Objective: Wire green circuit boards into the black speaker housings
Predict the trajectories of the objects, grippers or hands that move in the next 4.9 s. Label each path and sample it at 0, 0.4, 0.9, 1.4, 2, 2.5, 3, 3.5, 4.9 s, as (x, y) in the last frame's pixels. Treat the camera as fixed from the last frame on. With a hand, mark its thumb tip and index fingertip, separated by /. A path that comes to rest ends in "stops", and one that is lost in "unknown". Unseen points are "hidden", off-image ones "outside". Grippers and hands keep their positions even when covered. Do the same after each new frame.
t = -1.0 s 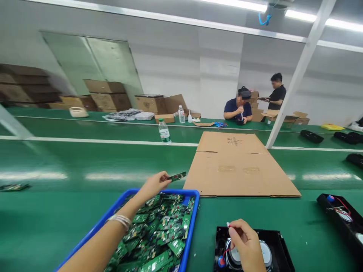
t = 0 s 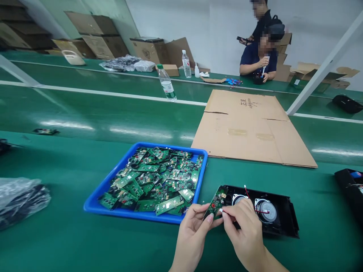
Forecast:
green circuit board: (216, 205) (210, 208) (189, 219) (178, 217) (195, 220) (233, 232) (257, 213) (261, 206) (252, 208)
left hand: (214, 213)/(208, 209) (208, 215)/(208, 207) (208, 226)/(201, 208) (209, 236)/(204, 210) (217, 248)/(214, 218) (229, 261)/(227, 236) (246, 224)/(243, 214) (246, 216)/(246, 203) (240, 221)/(245, 213)
right hand: (226, 212)/(221, 216) (227, 211)/(221, 213) (217, 217)/(211, 219) (214, 220)/(208, 221) (216, 226)/(209, 223) (267, 219)/(263, 204) (267, 209)/(260, 209) (258, 215)/(251, 217) (250, 200)/(247, 193)

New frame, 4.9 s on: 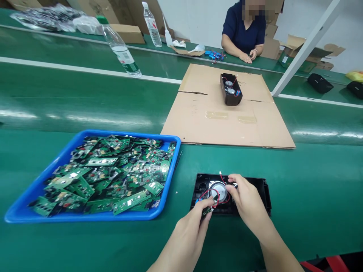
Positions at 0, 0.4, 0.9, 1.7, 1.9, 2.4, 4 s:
green circuit board: (209, 207) (213, 205) (219, 202) (219, 204) (219, 204) (218, 205) hidden
black speaker housing: (231, 88) (231, 88) (231, 88) (231, 88) (231, 88) (231, 88) (225, 164)
left hand: (209, 212)/(217, 202) (215, 211)/(217, 200) (217, 207)/(221, 197) (216, 209)/(225, 203) (216, 208)/(228, 204) (214, 209)/(222, 202) (210, 152)/(215, 148)
right hand: (225, 187)/(223, 180) (246, 189)/(240, 189) (232, 200)/(226, 201) (228, 202)/(225, 197) (228, 203)/(223, 195) (234, 220)/(238, 178) (282, 195)/(288, 182)

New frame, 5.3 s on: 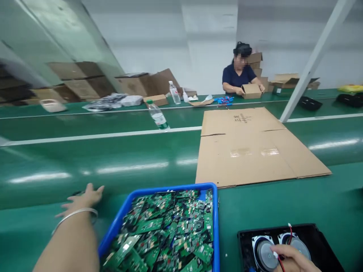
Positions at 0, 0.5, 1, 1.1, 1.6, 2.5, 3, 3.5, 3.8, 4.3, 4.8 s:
green circuit board: (77, 196) (117, 228) outside outside outside outside outside outside outside outside outside

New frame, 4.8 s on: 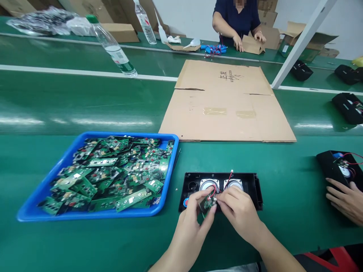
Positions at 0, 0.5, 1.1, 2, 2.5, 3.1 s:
green circuit board: (208, 202) (208, 199) (209, 200) (207, 193) (209, 195) (209, 197)
left hand: (213, 206)/(211, 192) (209, 201)/(216, 194) (207, 204)/(220, 196) (205, 197)/(210, 184) (210, 197)/(213, 186) (211, 199)/(217, 191)
right hand: (220, 199)/(214, 201) (220, 201)/(214, 198) (218, 196)/(216, 204) (231, 183)/(231, 180) (223, 198)/(216, 200) (219, 201)/(214, 203)

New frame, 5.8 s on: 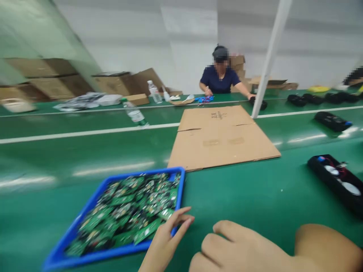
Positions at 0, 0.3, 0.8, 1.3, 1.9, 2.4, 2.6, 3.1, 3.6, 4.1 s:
green circuit board: hidden hidden (83, 243) (78, 247) (82, 234) (130, 202) (190, 207) (211, 220) (212, 224) (211, 238)
left hand: (186, 220)/(188, 211) (135, 235)/(136, 228) (99, 237)/(98, 230) (90, 241)/(91, 234) (92, 233)/(85, 228) (130, 201)/(122, 204) (184, 208)/(178, 210) (203, 221)/(198, 222) (210, 240)/(205, 223) (207, 237)/(204, 241)

